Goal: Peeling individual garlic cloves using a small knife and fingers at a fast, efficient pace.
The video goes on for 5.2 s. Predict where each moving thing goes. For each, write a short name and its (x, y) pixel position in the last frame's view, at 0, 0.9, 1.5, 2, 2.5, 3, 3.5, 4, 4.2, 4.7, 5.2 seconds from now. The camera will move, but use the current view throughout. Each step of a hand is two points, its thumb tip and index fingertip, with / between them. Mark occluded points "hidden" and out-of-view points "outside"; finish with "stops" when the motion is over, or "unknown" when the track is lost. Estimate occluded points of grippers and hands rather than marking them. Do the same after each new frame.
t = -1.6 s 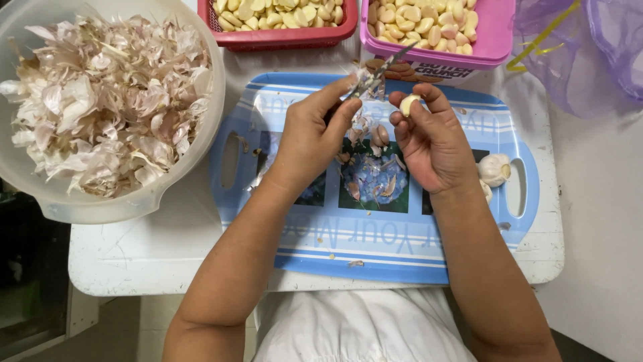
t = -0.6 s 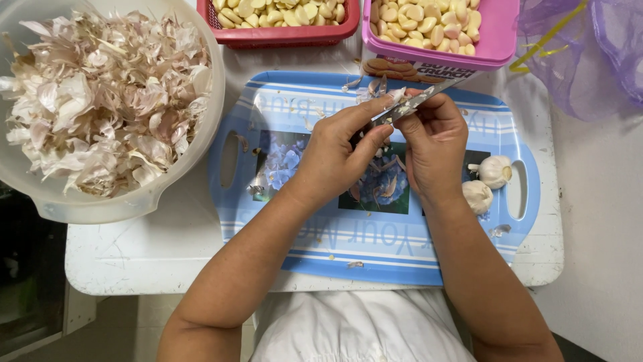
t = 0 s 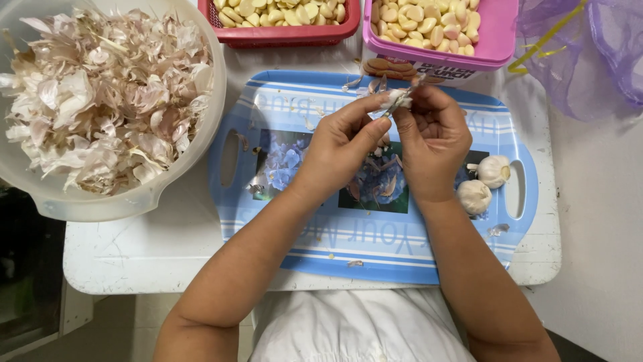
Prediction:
small paring knife: (396, 103) (407, 114) (403, 108) (397, 92) (404, 112) (422, 144) (376, 99) (355, 82) (365, 88) (355, 78) (375, 90)
plump garlic clove: (405, 102) (407, 99) (405, 104) (405, 98) (409, 103) (419, 89) hidden hidden hidden hidden hidden
slim garlic clove: hidden hidden hidden hidden hidden hidden hidden (374, 121) (373, 113) (373, 119) (405, 94)
left hand: (389, 118)/(396, 95) (391, 129)/(396, 87) (389, 124)/(398, 93) (379, 113)/(391, 95) (391, 128)/(403, 107) (403, 159)/(420, 143) (369, 114)/(370, 101) (366, 105)/(362, 86) (379, 117)/(373, 91) (355, 107)/(359, 112) (367, 103)/(374, 87)
right hand: (396, 104)/(414, 91) (399, 105)/(423, 83) (396, 108)/(430, 75) (402, 100)/(415, 87) (412, 104)/(408, 89) (425, 99)/(422, 81) (468, 6)/outside (371, 136)/(373, 108) (366, 134)/(374, 101) (365, 130)/(371, 108) (407, 101)/(407, 81)

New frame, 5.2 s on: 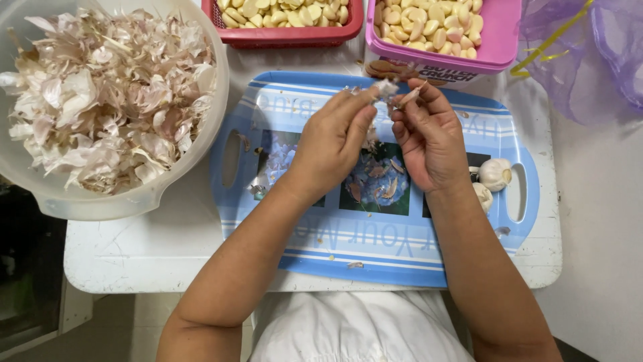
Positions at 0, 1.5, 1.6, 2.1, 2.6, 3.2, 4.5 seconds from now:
small paring knife: (380, 94) (374, 78) (381, 90) (417, 118) (415, 113) (369, 80) (412, 112)
slim garlic clove: (410, 98) (407, 107) (412, 107) (415, 102) (412, 104) (396, 115) (412, 104)
left hand: (372, 106)/(379, 90) (360, 101)/(364, 76) (372, 105)/(374, 84) (395, 130)/(403, 95) (386, 127)/(400, 105) (354, 103)/(359, 68) (383, 126)/(396, 101)
right hand: (412, 104)/(412, 85) (411, 114)/(406, 91) (416, 110)/(412, 87) (418, 105)/(413, 85) (413, 110)/(408, 88) (406, 118)/(397, 102) (413, 110)/(411, 90)

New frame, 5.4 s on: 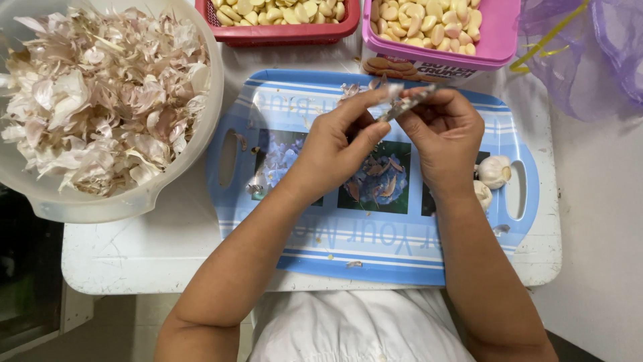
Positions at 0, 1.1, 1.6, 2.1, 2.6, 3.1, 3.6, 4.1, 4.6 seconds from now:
small paring knife: (400, 108) (397, 105) (402, 112) (403, 107) (351, 81) (403, 109) (396, 105) (392, 99) (363, 65)
slim garlic clove: (404, 104) (401, 103) (400, 104) (401, 102) (402, 102) (401, 100) (401, 99) (405, 101) (438, 77)
left hand: (386, 123)/(393, 93) (384, 123)/(394, 100) (385, 132)/(392, 98) (387, 130)/(389, 104) (357, 100)/(357, 87) (385, 127)/(385, 91) (380, 119)/(388, 93) (376, 113)/(385, 96) (350, 97)/(355, 77)
right hand: (396, 110)/(416, 92) (393, 108)/(434, 75) (396, 111)/(437, 66) (396, 115)/(442, 61) (393, 109)/(438, 70) (397, 108)/(416, 80) (396, 110)/(415, 80) (403, 102)/(415, 88) (447, 78)/(450, 63)

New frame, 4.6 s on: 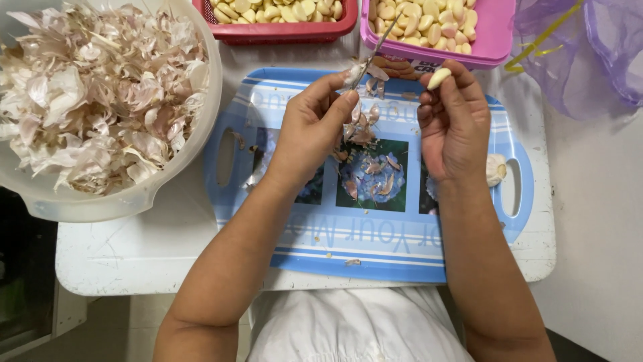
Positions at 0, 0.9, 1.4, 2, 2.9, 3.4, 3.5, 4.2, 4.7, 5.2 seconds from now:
small paring knife: (366, 66) (364, 69) (395, 103) (404, 103) (406, 102) (405, 97) (402, 98) (402, 108) (375, 79) (407, 110)
pink-skinned garlic clove: hidden (364, 106) (391, 99) (401, 102) (401, 99) (399, 108) (398, 109) (403, 102) (407, 100) (401, 97)
left hand: (352, 97)/(357, 78) (354, 97)/(352, 68) (383, 122)/(379, 91) (385, 124)/(386, 96) (393, 124)/(393, 99) (389, 120)/(390, 104) (387, 120)/(388, 106) (391, 124)/(391, 106) (365, 100)/(365, 72) (392, 126)/(392, 87)
right hand: (447, 79)/(451, 65) (365, 105)/(360, 96) (394, 105)/(398, 90) (399, 106)/(416, 84) (396, 108)/(412, 105) (395, 112)/(410, 106) (394, 113)/(408, 106) (406, 107)/(404, 99) (412, 109)/(410, 84) (401, 113)/(404, 84)

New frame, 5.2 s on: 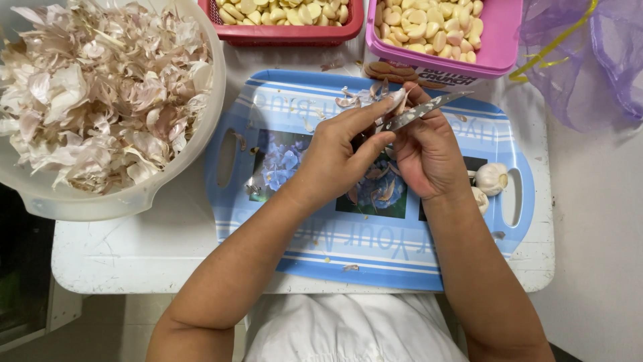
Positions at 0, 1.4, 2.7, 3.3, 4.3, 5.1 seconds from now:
small paring knife: (410, 116) (392, 109) (383, 101) (406, 111) (391, 107) (384, 100)
left hand: (395, 132)/(396, 92) (382, 117)/(390, 92) (374, 116)/(378, 87) (383, 131)/(392, 98) (379, 121)/(387, 100) (374, 119)/(383, 81)
right hand: (403, 117)/(407, 88) (411, 114)/(415, 90) (411, 114)/(411, 97) (408, 118)/(412, 100) (387, 116)/(409, 102) (401, 113)/(417, 90)

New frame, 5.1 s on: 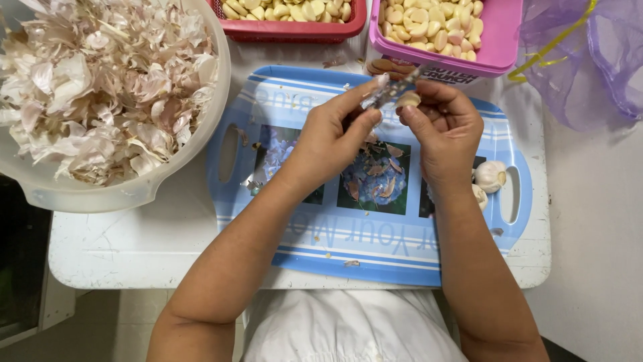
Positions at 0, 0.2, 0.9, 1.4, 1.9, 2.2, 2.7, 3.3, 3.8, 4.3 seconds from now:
small paring knife: (388, 96) (409, 116) (410, 99) (404, 103) (400, 105) (393, 97) (399, 105) (402, 101) (400, 89) (398, 101)
left hand: (377, 115)/(387, 77) (386, 132)/(399, 91) (379, 124)/(397, 90) (385, 122)/(393, 87) (388, 117)/(399, 83) (378, 115)/(392, 90) (387, 120)/(399, 84) (384, 121)/(395, 89) (378, 113)/(394, 91) (381, 117)/(398, 95)
right hand: (403, 109)/(419, 87) (396, 113)/(429, 77) (399, 114)/(439, 67) (410, 107)/(429, 92) (407, 109)/(425, 102) (403, 110)/(412, 96) (405, 111)/(416, 97) (394, 113)/(413, 103) (408, 113)/(411, 97) (411, 110)/(417, 94)

